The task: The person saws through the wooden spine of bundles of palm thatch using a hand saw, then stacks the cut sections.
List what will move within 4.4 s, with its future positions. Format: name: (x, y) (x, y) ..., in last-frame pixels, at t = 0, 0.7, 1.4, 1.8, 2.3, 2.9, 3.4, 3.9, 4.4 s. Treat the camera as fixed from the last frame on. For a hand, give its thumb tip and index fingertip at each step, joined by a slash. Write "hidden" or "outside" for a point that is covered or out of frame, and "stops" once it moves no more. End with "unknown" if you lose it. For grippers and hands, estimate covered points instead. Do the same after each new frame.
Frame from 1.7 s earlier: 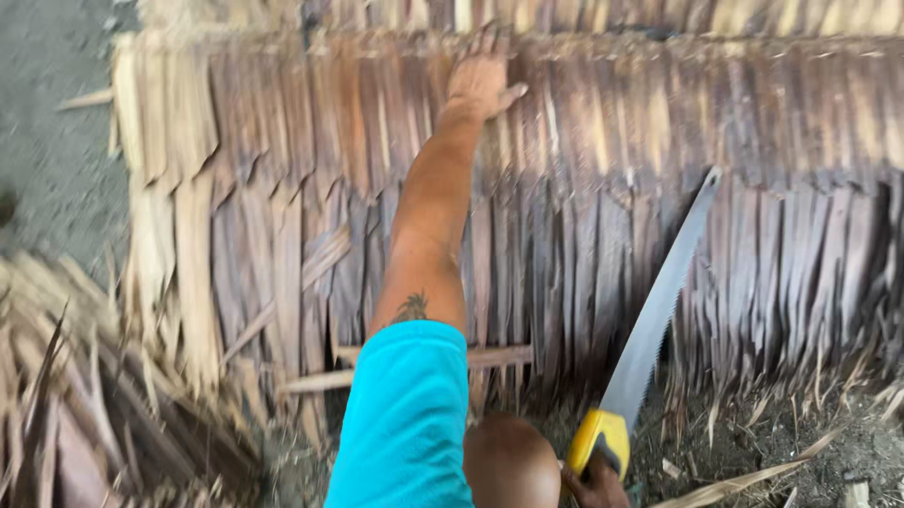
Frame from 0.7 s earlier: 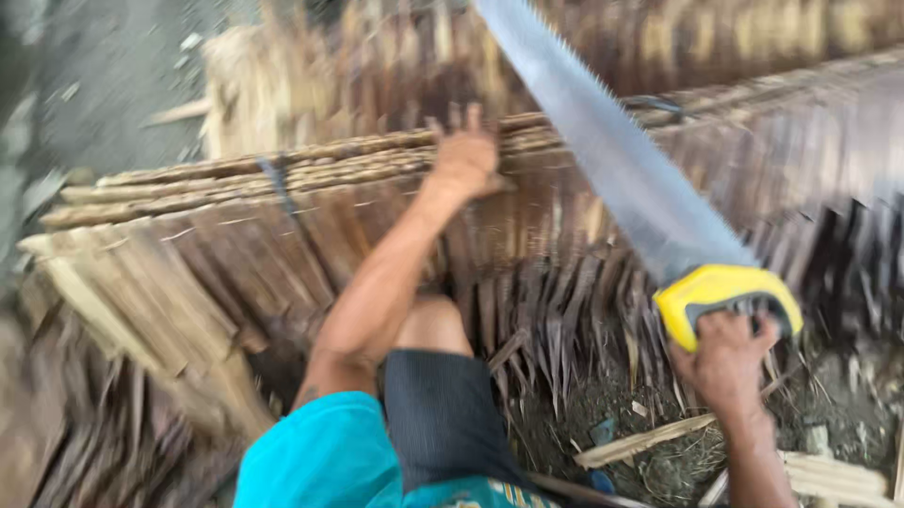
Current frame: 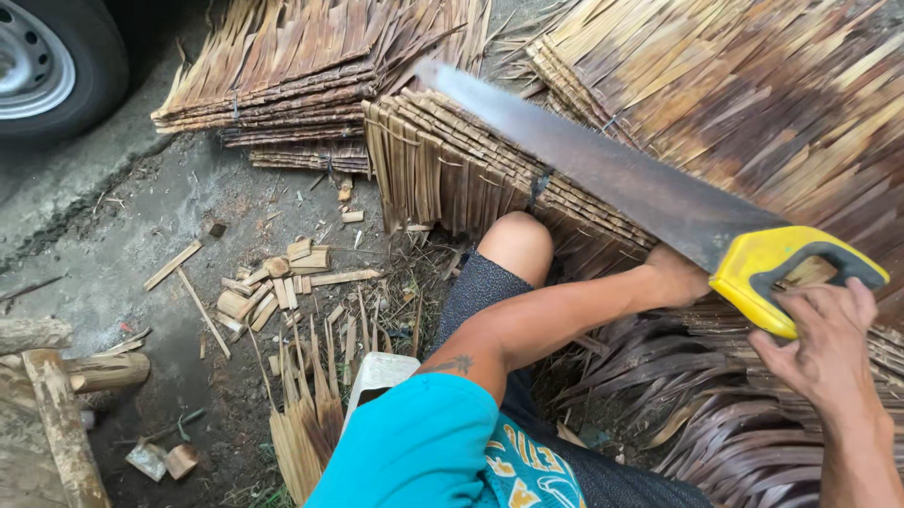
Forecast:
hand saw with yellow handle: (678, 212) (635, 204) (786, 378) (776, 372) (850, 298) (830, 321) (835, 314) (823, 309) (825, 296)
tied palm thatch bundle: (636, 268) (711, 320) (739, 299) (735, 300) (761, 298) (738, 297) (753, 317) (759, 311) (774, 312)
left hand: (722, 258)/(736, 232) (694, 292)/(708, 267) (811, 268)/(775, 226) (809, 257)/(797, 216) (775, 279)/(807, 221) (771, 246)/(779, 231) (764, 259)/(775, 242) (764, 263)/(791, 231) (764, 263)/(792, 229)
right hand: (748, 331)/(776, 297) (723, 331)/(739, 304) (718, 482)/(778, 472) (712, 467)/(731, 474) (776, 383)/(784, 383) (751, 405)/(752, 409) (765, 400)/(762, 401) (749, 393)/(753, 393) (746, 382)/(750, 385)

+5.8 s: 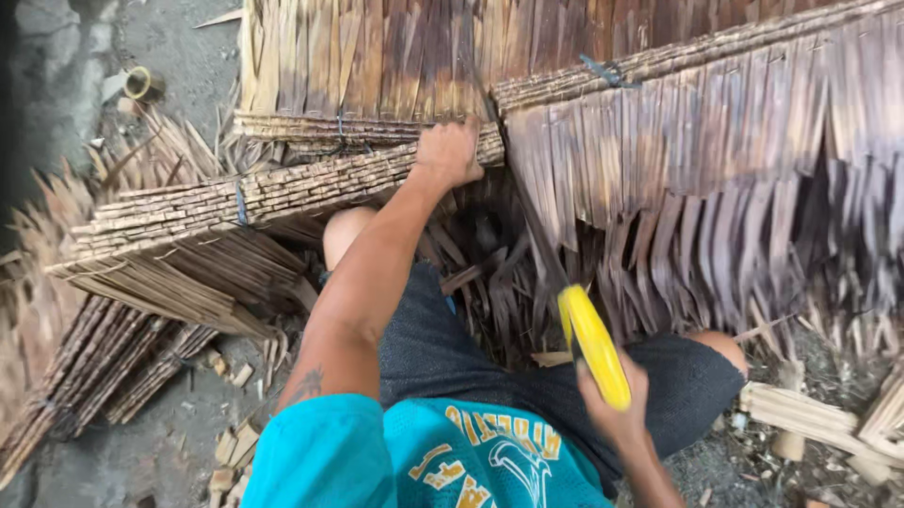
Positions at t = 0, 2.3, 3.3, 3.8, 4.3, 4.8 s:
hand saw with yellow handle: (554, 268) (448, 210) (739, 491) (730, 319) (662, 185) (418, 219)
tied palm thatch bundle: (692, 169) (692, 169) (604, 215) (697, 220) (537, 192) (436, 270)
short palm thatch section with pale edge: (268, 233) outside hidden hidden (154, 392) (154, 392)
left hand: (472, 170)/(463, 125) outside (557, 68)/(542, 34) (599, 163)/(600, 120) (350, 185)/(360, 124) (432, 229)/(431, 206)
right hand: (581, 359)/(587, 349) (503, 292)/(508, 288) outside (709, 489)/(689, 435) (618, 309)/(638, 281) (527, 290)/(533, 265)

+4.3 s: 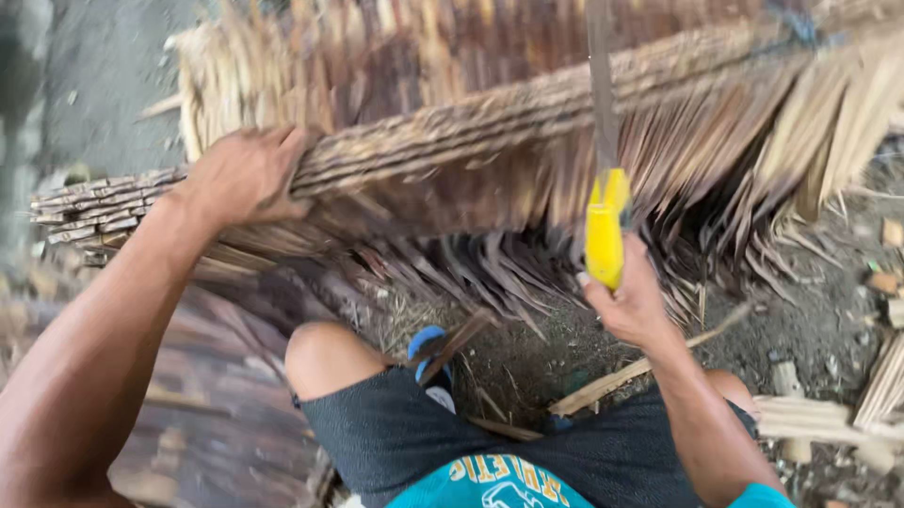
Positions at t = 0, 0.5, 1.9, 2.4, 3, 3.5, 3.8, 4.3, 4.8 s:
hand saw with yellow handle: (605, 148) (379, 224) (562, 145) (561, 211) (502, 279) (485, 246) (512, 318) (513, 314) (500, 306)
tied palm thatch bundle: (494, 169) (424, 257) (446, 241) (444, 216) (447, 208) (451, 203) (438, 207) (434, 191) (437, 193)
left hand: (302, 202)/(301, 138) (394, 233)/(389, 210) (441, 237)/(439, 185) (450, 193)/(420, 141) (438, 158)/(411, 138) (431, 160)/(410, 134) (424, 162)/(400, 144) (416, 182)/(386, 141) (415, 185)/(388, 164)
right hand: (588, 273)/(601, 242) (500, 273)/(501, 247) (541, 176)/(529, 185) (554, 305)/(567, 283) (544, 402)/(542, 386) (518, 343)/(523, 337) (548, 422)/(552, 403) (555, 411)/(558, 390) (540, 407)/(543, 378)

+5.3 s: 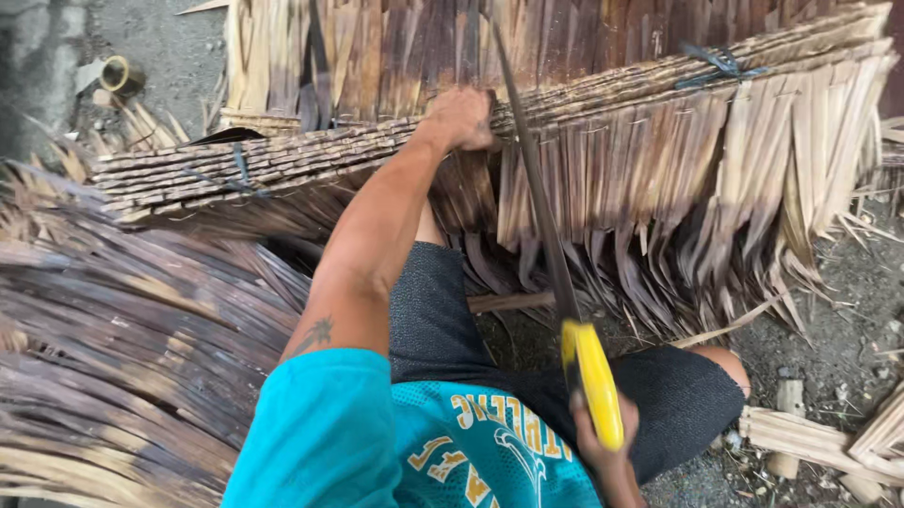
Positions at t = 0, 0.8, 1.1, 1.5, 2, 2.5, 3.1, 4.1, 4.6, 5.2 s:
hand saw with yellow handle: (558, 268) (548, 153) (569, 259) (565, 296) (560, 252) (571, 284) (596, 325) (549, 272) (569, 320) (559, 208)
tied palm thatch bundle: (523, 162) (545, 177) (538, 170) (535, 165) (530, 172) (541, 177) (691, 198) stops
short dark palm thatch section: hidden hidden hidden hidden hidden hidden (300, 200) (261, 211) (244, 230) (275, 240)
left hand: (480, 140)/(471, 123) (507, 149)/(487, 106) (504, 143)/(488, 119) (483, 131)/(472, 104) (495, 144)/(480, 114) (505, 155)/(485, 115) (509, 171)/(485, 145) (455, 184)/(446, 160) (452, 188)/(431, 170) (442, 249)/(443, 198)
right hand: (576, 387)/(582, 367) (543, 233)/(549, 241) (565, 337)/(572, 335) (583, 395)/(585, 376) (568, 369)/(570, 350) (584, 388)/(588, 366) (622, 443)/(626, 418) (558, 357)/(562, 350) (589, 424)/(592, 407) (586, 292)/(586, 280)

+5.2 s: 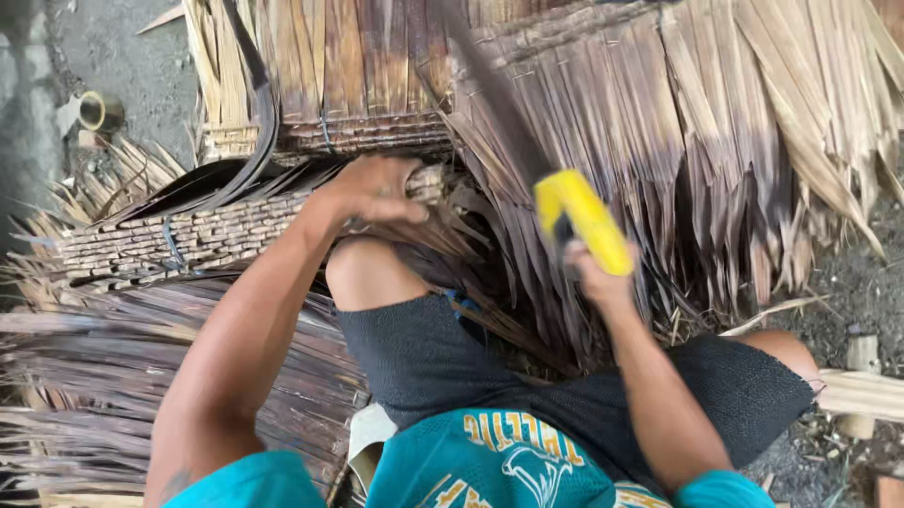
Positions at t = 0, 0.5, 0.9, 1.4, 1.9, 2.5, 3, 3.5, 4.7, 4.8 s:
hand saw with yellow handle: (537, 162) (744, 130) (619, 89) stops
tied palm thatch bundle: (664, 148) (664, 148) (664, 148) (664, 148) (664, 148) (664, 148) (664, 148) (664, 148) (543, 113) (560, 142)
short dark palm thatch section: (254, 219) (228, 254) (347, 167) (343, 189) (371, 308) (262, 445) outside stops
left hand: (417, 218)/(415, 160) (411, 298)/(385, 213) (294, 204)/(254, 207) (351, 204)/(349, 196) (209, 279)/(199, 237) outside/(321, 473) outside (374, 358)/(362, 354) (420, 313)/(415, 305) (447, 206)/(438, 206)
right hand: (576, 248)/(576, 234) (710, 181)/(748, 149) (499, 129)/(507, 146) (522, 182)/(500, 187) (367, 300)/(350, 255) (440, 385)/(423, 333) outside (485, 237)/(472, 223) (568, 204)/(559, 206) (609, 275)/(604, 281)

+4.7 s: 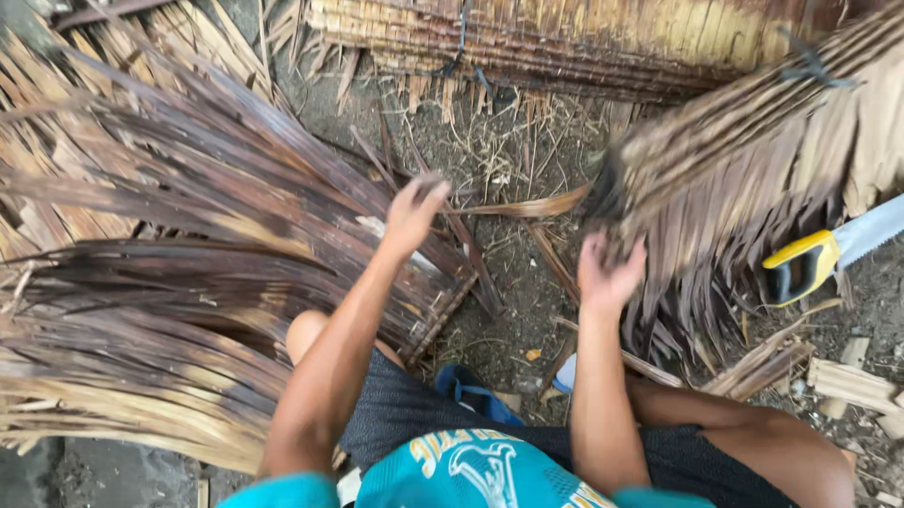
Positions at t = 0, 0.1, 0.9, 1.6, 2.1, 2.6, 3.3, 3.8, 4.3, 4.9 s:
hand saw with yellow handle: (836, 251) (836, 251) (836, 251) (836, 251) (836, 251) (836, 251) (836, 251) (836, 251) (836, 251) outside
tied palm thatch bundle: (756, 176) (732, 213) (589, 110) outside outside hidden hidden hidden hidden hidden
long golden-brown palm thatch bundle: (593, 40) (593, 40) (593, 40) (593, 40) (593, 40) (593, 40) (661, 255) (599, 355) (608, 232) (605, 261)
left hand: (451, 194)/(450, 179) (579, 142)/(559, 123) (452, 212)/(443, 135) (24, 366)/(46, 345) (347, 231)/(350, 207) (416, 318)/(424, 298) (493, 285)/(506, 251) (562, 304)/(638, 332) (629, 271)/(696, 223) (646, 261)/(692, 183)
right hand: (641, 243)/(630, 234) (603, 323)/(591, 320) (671, 295)/(691, 263) (26, 322)/(48, 263) (357, 222)/(363, 205) (668, 443)/(678, 428) (672, 265)/(664, 259) (745, 403)/(726, 390) (691, 436)/(690, 440) outside

